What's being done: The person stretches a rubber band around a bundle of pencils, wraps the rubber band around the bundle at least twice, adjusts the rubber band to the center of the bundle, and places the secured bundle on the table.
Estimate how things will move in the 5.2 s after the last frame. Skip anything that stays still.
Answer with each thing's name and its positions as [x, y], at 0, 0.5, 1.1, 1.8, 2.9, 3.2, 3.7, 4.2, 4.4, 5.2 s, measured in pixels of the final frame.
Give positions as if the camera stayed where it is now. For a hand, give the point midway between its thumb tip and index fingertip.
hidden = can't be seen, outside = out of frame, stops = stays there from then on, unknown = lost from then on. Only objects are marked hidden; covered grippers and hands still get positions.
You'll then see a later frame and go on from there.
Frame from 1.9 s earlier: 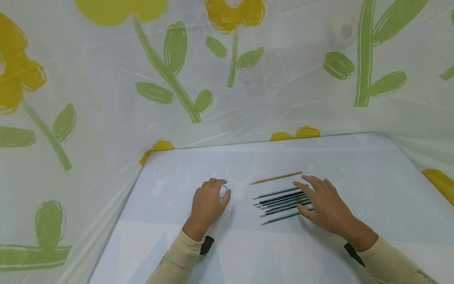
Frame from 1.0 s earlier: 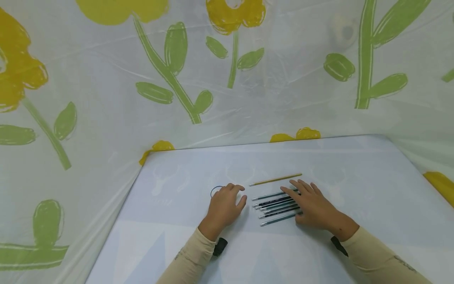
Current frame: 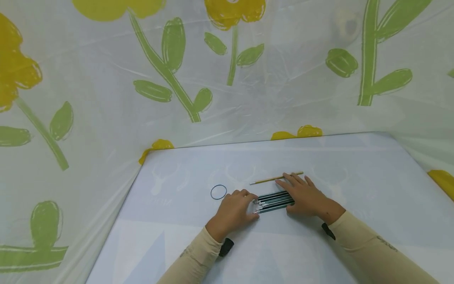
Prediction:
right hand: [281, 195] [280, 193] [280, 193] [280, 195] [284, 199] [285, 200] [287, 203] [288, 206] stops

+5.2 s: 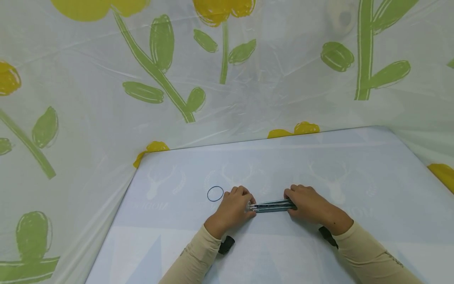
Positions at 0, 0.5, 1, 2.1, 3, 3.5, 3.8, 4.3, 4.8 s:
left hand: [254, 211] [253, 211] [253, 212] [254, 209] [257, 183] [250, 179] [252, 181] stops

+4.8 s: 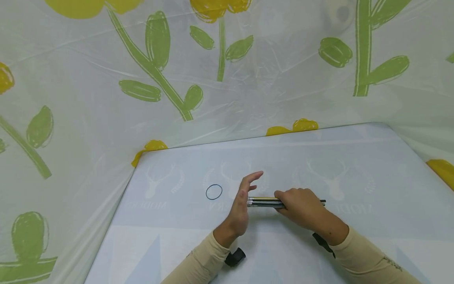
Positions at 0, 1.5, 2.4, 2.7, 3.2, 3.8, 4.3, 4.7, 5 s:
left hand: [252, 181] [267, 196] [258, 186] [256, 185] [260, 187] [238, 173] [228, 176] [220, 183] [220, 190]

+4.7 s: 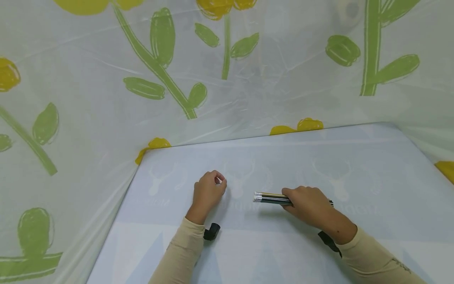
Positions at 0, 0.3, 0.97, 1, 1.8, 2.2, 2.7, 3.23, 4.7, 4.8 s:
blue rubber band: [217, 190] [217, 190] [221, 189] [221, 189] [229, 187] [247, 193] [255, 196] [262, 191] stops
left hand: [223, 182] [223, 189] [221, 194] [221, 194] [227, 193] [242, 196] [252, 198] [258, 199] stops

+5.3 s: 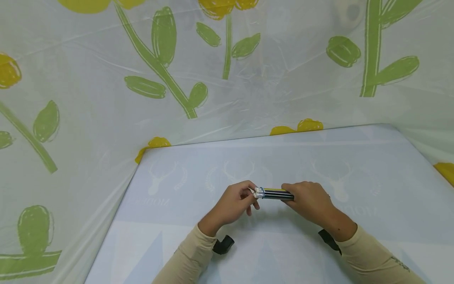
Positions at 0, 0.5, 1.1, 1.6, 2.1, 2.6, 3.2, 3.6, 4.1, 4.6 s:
left hand: [259, 198] [264, 203] [267, 206] [259, 197] [257, 195] [256, 194] [256, 196] [255, 198] [255, 196] [257, 193]

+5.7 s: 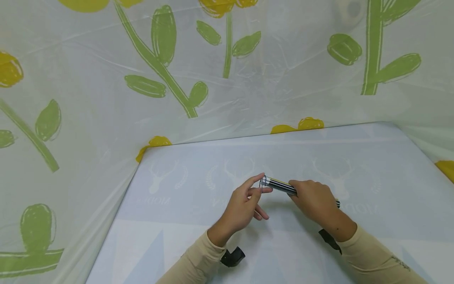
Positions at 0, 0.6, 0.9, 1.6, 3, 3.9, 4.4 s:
blue rubber band: [263, 182] [262, 185] [261, 184] [262, 189] [260, 193] [263, 189] [264, 193]
left hand: [263, 182] [265, 181] [264, 183] [263, 188] [256, 189] [264, 191] [267, 194]
right hand: [290, 196] [287, 200] [287, 199] [284, 201] [283, 204] [288, 202] [287, 204]

